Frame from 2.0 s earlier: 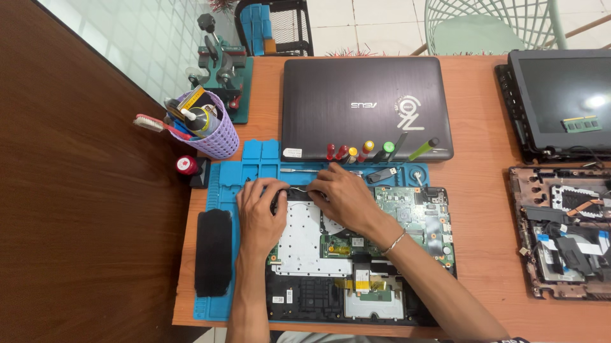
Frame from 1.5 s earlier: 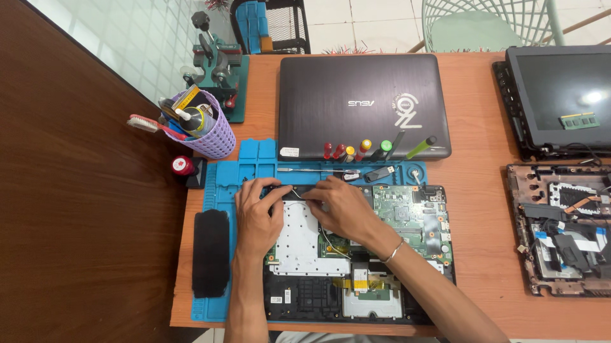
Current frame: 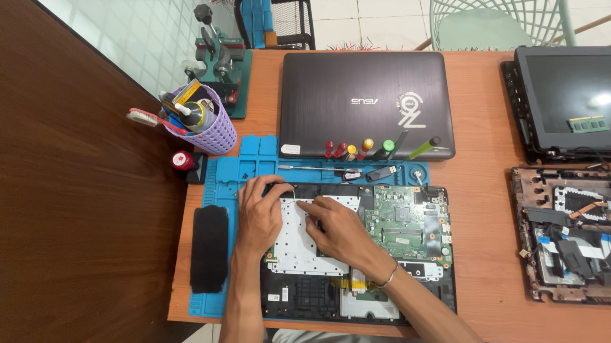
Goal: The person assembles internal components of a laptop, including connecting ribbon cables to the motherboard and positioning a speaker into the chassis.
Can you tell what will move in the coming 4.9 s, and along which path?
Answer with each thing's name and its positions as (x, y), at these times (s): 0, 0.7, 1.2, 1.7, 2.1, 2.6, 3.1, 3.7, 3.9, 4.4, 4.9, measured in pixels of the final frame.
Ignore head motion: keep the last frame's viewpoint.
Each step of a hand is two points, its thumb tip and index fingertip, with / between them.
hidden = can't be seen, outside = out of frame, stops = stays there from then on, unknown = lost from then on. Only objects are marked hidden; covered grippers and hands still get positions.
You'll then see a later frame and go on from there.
right hand: (310, 222)/(301, 203) (311, 219)/(301, 205) (306, 230)/(298, 206) (308, 229)/(298, 206) (307, 225)/(299, 205) (310, 220)/(301, 205) (311, 213)/(307, 205) (310, 193)/(307, 187) (308, 197)/(305, 192) (317, 207)/(300, 192) (320, 207)/(302, 190)

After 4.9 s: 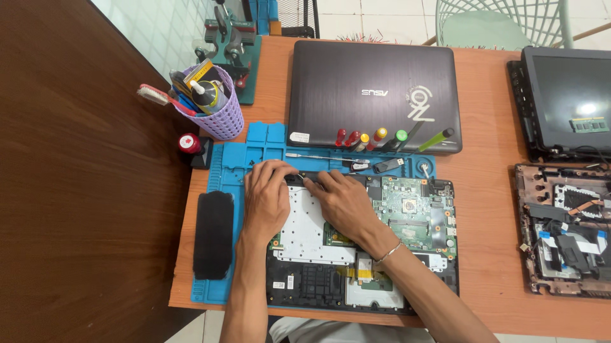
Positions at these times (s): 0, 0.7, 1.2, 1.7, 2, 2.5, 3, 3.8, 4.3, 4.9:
right hand: (326, 197)/(308, 179) (316, 186)/(309, 178) (314, 187)/(305, 179) (314, 183)/(310, 181) (310, 188)/(305, 182) (314, 187)/(312, 182) (314, 185)/(310, 179) (311, 184)/(307, 181) (313, 193)/(312, 187) (310, 195)/(308, 190)

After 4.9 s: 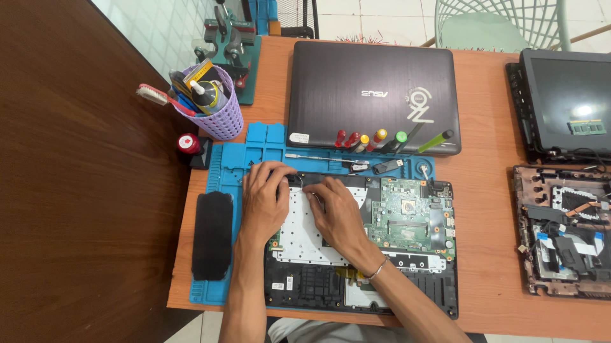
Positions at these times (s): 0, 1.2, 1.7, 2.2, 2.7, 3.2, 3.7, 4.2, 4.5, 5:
thin black and white antenna cable: (303, 187) (307, 192) (307, 193) (311, 189) (318, 188) (320, 186) (322, 181) (329, 185) (326, 191) (325, 198)
left hand: (284, 180)/(292, 173) (297, 188)/(294, 173) (300, 188)/(294, 173) (302, 189)/(295, 175) (290, 184)/(291, 170) (301, 191)/(302, 185) (302, 194)/(306, 188) (307, 197)/(315, 185) (309, 198)/(317, 184) (308, 198)/(320, 183)
right hand: (310, 196)/(308, 192) (318, 205)/(315, 197) (322, 210)/(314, 198) (327, 202)/(320, 190) (332, 193)/(328, 185) (335, 187)/(333, 183) (338, 183)/(336, 176) (336, 193)/(336, 188) (334, 202)/(332, 195) (330, 220)/(326, 210)

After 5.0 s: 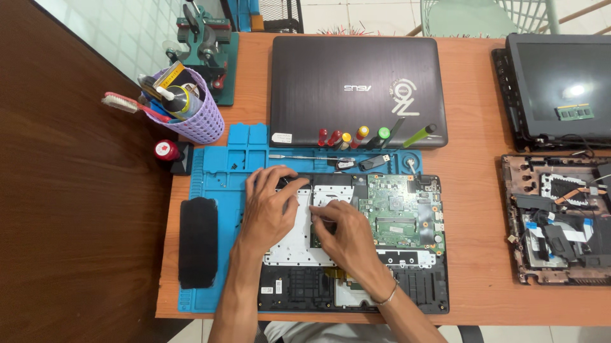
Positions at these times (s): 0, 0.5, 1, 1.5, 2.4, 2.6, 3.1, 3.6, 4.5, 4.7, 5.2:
thin black and white antenna cable: (311, 197) (313, 204) (314, 206) (314, 211) (313, 213) (312, 214) (313, 215) (314, 215) (315, 221) (313, 217) (315, 223)
left hand: (294, 197)/(305, 182) (294, 198)/(305, 183) (306, 201)/(306, 191) (296, 204)/(314, 199) (297, 207)/(312, 208) (296, 207)/(310, 208) (294, 208)/(308, 210) (296, 207)/(307, 210) (299, 212)/(312, 218) (299, 212)/(312, 218) (299, 224)/(307, 219)
right hand: (317, 219)/(312, 209) (325, 230)/(322, 220) (328, 223)/(326, 220) (321, 233)/(320, 226) (320, 238)/(314, 225) (321, 239)/(316, 227) (328, 232)/(326, 224) (332, 232)/(330, 224) (324, 241)/(324, 235) (321, 245)/(319, 237) (321, 249)/(323, 243)

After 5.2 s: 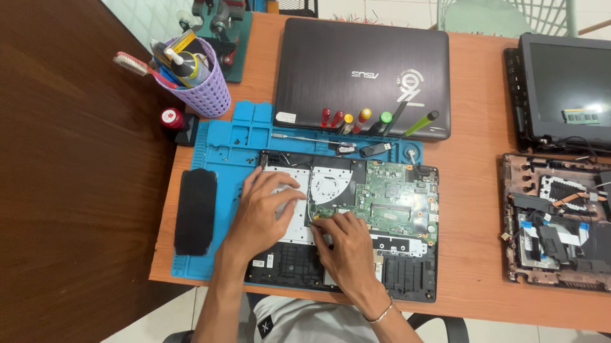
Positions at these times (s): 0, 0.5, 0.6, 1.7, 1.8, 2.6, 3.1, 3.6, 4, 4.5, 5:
thin black and white antenna cable: (309, 204) (311, 202) (309, 202) (311, 199) (311, 198) (312, 201) (314, 203) (314, 203) (317, 204) (325, 205) (327, 207)
left hand: (294, 203)/(302, 199) (303, 219)/(306, 210) (303, 218)/(305, 210) (303, 215)/(307, 208) (304, 215)/(309, 207) (297, 204)/(305, 190) (297, 207)/(310, 198) (299, 210)/(308, 200) (303, 212)/(312, 202) (312, 214)/(317, 206) (317, 216)/(318, 208)
right hand: (314, 230)/(316, 224) (320, 232)/(321, 220) (322, 230)/(325, 219) (323, 229)/(325, 224) (322, 228)/(324, 223) (335, 221)/(336, 214) (339, 211)/(338, 204) (341, 213)/(341, 206) stops

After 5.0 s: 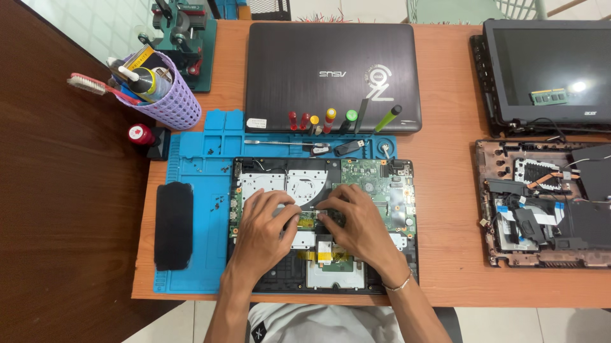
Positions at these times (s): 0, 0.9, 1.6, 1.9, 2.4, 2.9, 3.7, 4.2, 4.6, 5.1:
thin black and white antenna cable: (305, 210) (306, 209) (307, 210) (308, 211) (305, 211) (307, 210) (353, 206) (353, 206) (353, 206) hidden
left hand: (296, 219)/(296, 211) (300, 216)/(298, 208) (301, 215)/(299, 209) (302, 216)/(301, 210) (303, 216)/(302, 210) (303, 218)/(304, 208) (338, 202)/(334, 207) (399, 205)/(391, 205) (481, 217)/(477, 211) (530, 235)/(522, 209)
right hand: (320, 218)/(320, 208) (318, 211)/(320, 207) (320, 212)/(320, 207) (321, 211)/(320, 205) (327, 208)/(322, 200) (331, 207)/(325, 198) (393, 205)/(389, 198) (473, 221)/(476, 212) (551, 239)/(575, 227) (566, 240)/(569, 231)

